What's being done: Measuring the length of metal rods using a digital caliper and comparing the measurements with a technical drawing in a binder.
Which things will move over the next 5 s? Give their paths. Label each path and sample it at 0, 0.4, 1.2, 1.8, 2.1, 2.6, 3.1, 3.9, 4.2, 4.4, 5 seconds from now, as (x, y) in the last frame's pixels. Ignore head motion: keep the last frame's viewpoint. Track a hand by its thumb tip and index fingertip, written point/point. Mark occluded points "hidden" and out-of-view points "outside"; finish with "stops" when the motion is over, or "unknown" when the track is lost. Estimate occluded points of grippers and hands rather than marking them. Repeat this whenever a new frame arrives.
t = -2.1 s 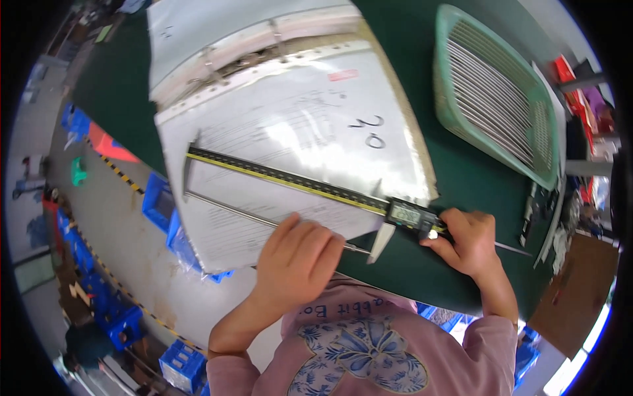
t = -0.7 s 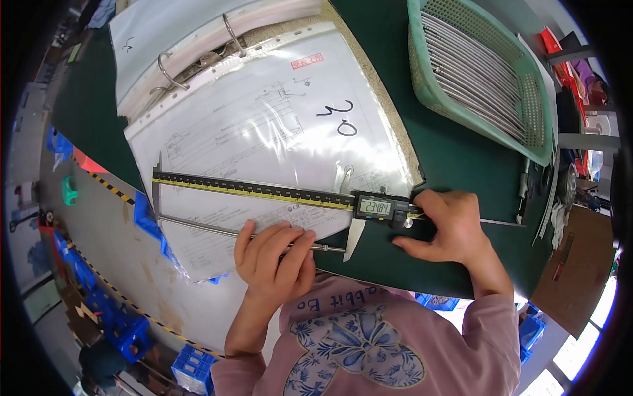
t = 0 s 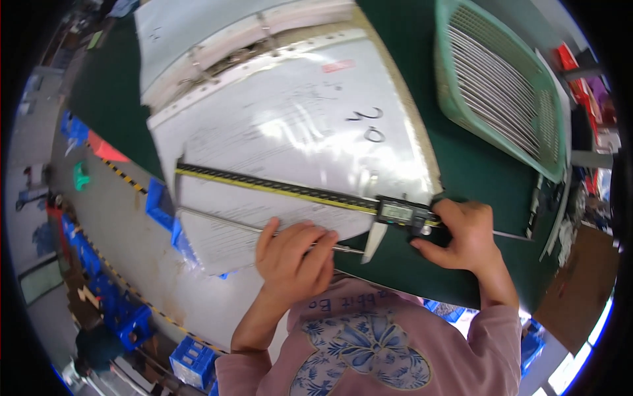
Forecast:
long digital caliper: (315, 195) (318, 189) (317, 193) (315, 196) (324, 195) (337, 198) (335, 198) (333, 197) (331, 200) (331, 194) (331, 176)
steel rod: (269, 233) (269, 232) (269, 231) (270, 231) (270, 257) (570, 139) (557, 157) stops
steel rod: hidden hidden hidden hidden hidden hidden hidden hidden (488, 118) (529, 72) (256, 212)
right hand: (419, 242)/(442, 222) (424, 238)/(445, 219) (420, 238)/(442, 220) (417, 234)/(438, 221) (410, 234)/(430, 218) (395, 230)/(411, 209) (386, 232)/(401, 210) (387, 231)/(403, 209) (389, 233)/(406, 211) (394, 230)/(412, 212) (423, 224)/(442, 210)

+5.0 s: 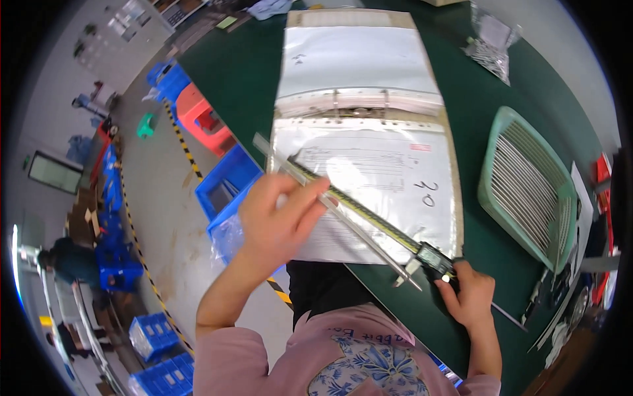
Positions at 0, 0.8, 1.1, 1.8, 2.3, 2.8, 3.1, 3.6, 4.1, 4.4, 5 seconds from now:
long digital caliper: (381, 224) (403, 199) (396, 206) (398, 208) (398, 210) (383, 219) (380, 221) (375, 223) stops
steel rod: (336, 212) (343, 229) (344, 219) (345, 221) (345, 224) (338, 231) stops
left hand: (316, 201)/(324, 178) (335, 233)/(342, 216) (354, 243)/(367, 224) (357, 247)/(362, 233) (357, 249)/(363, 236) (342, 244)/(349, 233) (338, 244)/(345, 234) (339, 250)/(347, 236) (345, 257)/(345, 222) (343, 251)/(339, 215) (339, 246)/(340, 218)
right hand: (438, 282)/(455, 276) (465, 281)/(476, 276) (462, 283)/(474, 277) (464, 281)/(475, 274) (465, 282)/(476, 276) (453, 287)/(466, 273) (449, 287)/(465, 276) (440, 285)/(465, 282) (438, 292)/(462, 277) (440, 292)/(462, 278) (440, 287)/(461, 278)

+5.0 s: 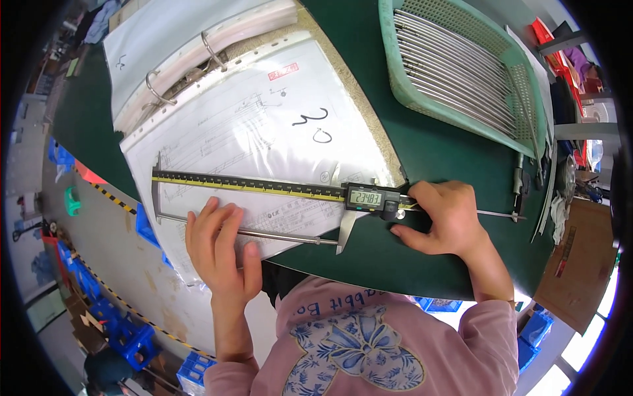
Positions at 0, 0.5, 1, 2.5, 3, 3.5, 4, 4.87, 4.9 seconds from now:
long digital caliper: (282, 189) (294, 193) (298, 191) (298, 193) (298, 195) (299, 170) (298, 154) stops
steel rod: (245, 232) (238, 244) (525, 144) (529, 137) stops
steel rod: hidden hidden hidden hidden (447, 76) (276, 237) (267, 220) (256, 214) (257, 215)
left hand: (256, 241)/(238, 212) (229, 249)/(231, 237) (507, 141)/(517, 139) (438, 82)/(437, 74) (441, 71)/(444, 69) (276, 244)/(276, 234) (269, 233)/(267, 225) (261, 231)/(260, 220) (260, 231)/(259, 220)
right hand: (400, 225)/(423, 205) (383, 223)/(406, 206) (371, 220)/(389, 198) (367, 222)/(385, 201) (372, 226)/(390, 204) (405, 209)/(414, 187) (417, 200)/(422, 180) stops

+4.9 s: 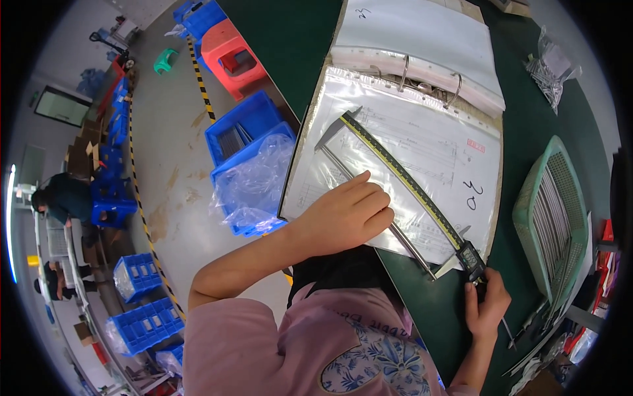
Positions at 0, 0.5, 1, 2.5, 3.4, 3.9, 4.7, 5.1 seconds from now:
long digital caliper: (418, 194) (411, 201) (408, 207) (413, 210) (437, 224) (439, 224) (433, 223) (426, 221)
steel rod: (379, 210) (376, 210) (378, 214) (385, 216) (558, 306) (566, 283) stops
steel rod: hidden hidden hidden hidden hidden hidden (526, 232) (543, 207)
left hand: (374, 223)/(385, 215) (363, 215)/(376, 208) (353, 211)/(376, 207) (356, 216)/(376, 202) (554, 290)/(560, 298) (559, 248)/(563, 253) (528, 237)/(531, 231) (549, 209)/(546, 220)
right hand: (470, 285)/(482, 274) (465, 290)/(479, 275) (460, 294)/(476, 282) (451, 292)/(473, 286) (435, 274)/(453, 265) (439, 273)/(450, 265) (438, 275)/(453, 269) (439, 279)/(455, 275)

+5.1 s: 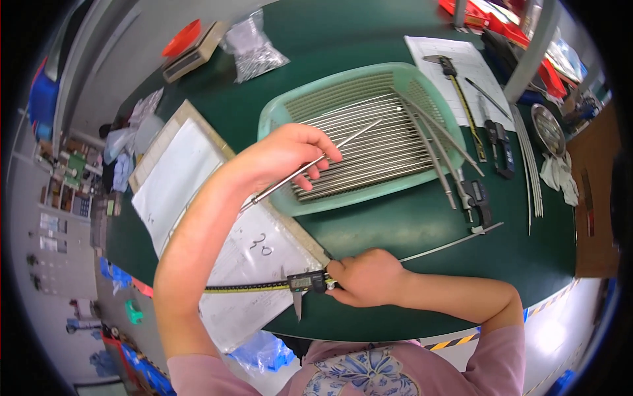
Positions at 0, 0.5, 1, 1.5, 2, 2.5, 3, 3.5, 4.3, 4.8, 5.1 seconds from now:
long digital caliper: (267, 287) (281, 277) (283, 260) (285, 255) (290, 259) (283, 273) (280, 281) (274, 286) (270, 288) stops
steel rod: (312, 163) (196, 297) (253, 327) (251, 310) (254, 309) (253, 313) (252, 315) (253, 317) (376, 194) (435, 136) (435, 133)
left hand: (318, 155)/(334, 158) (210, 312)/(201, 281) (260, 328)/(252, 317) (263, 312)/(258, 306) (265, 314)/(261, 305) (253, 317)/(253, 308) (252, 317)/(250, 310) (250, 323)/(248, 309) (357, 181)/(368, 174) (418, 130)/(437, 126) (385, 131)/(399, 125)
right hand: (334, 294)/(346, 275) (354, 282)/(366, 265) (368, 268)/(372, 252) (372, 263)/(374, 250) (374, 273)/(378, 256) (367, 282)/(370, 264) (358, 288)/(373, 270) (355, 301)/(367, 274) (334, 296)/(347, 277) (329, 297)/(334, 281) (329, 297)/(337, 280)

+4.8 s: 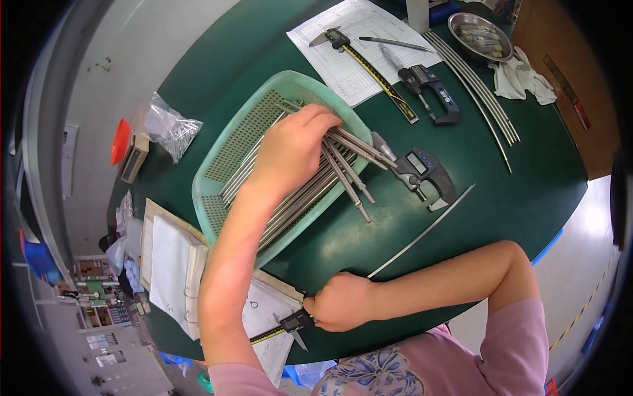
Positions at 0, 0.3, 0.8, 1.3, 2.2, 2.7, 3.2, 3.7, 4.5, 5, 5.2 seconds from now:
long digital caliper: (267, 335) (267, 334) (270, 333) (271, 332) (276, 329) (290, 305) (282, 292) (286, 291) (291, 292) (289, 312) (289, 313)
steel rod: hidden hidden hidden (290, 190) (188, 294) (242, 373) (273, 349) (277, 349) (276, 346) (275, 354) (276, 355)
left hand: (320, 136)/(336, 121) (284, 162)/(293, 148) (283, 192)/(276, 187) (285, 191)/(278, 191) (200, 303)/(200, 275) (244, 369)/(229, 367) (284, 348)/(275, 344) (291, 350)/(282, 348) (290, 349)/(281, 343) (283, 354)/(277, 349) (284, 355)/(277, 349)
right hand: (324, 322)/(324, 305) (324, 321)/(326, 304) (327, 320)/(332, 301) (330, 317)/(333, 300) (335, 314)/(340, 294) (348, 295)/(333, 275) (349, 282)/(333, 262) (351, 278)/(334, 263) (357, 285)/(347, 271) (354, 300)/(348, 285) (353, 301)/(351, 284)

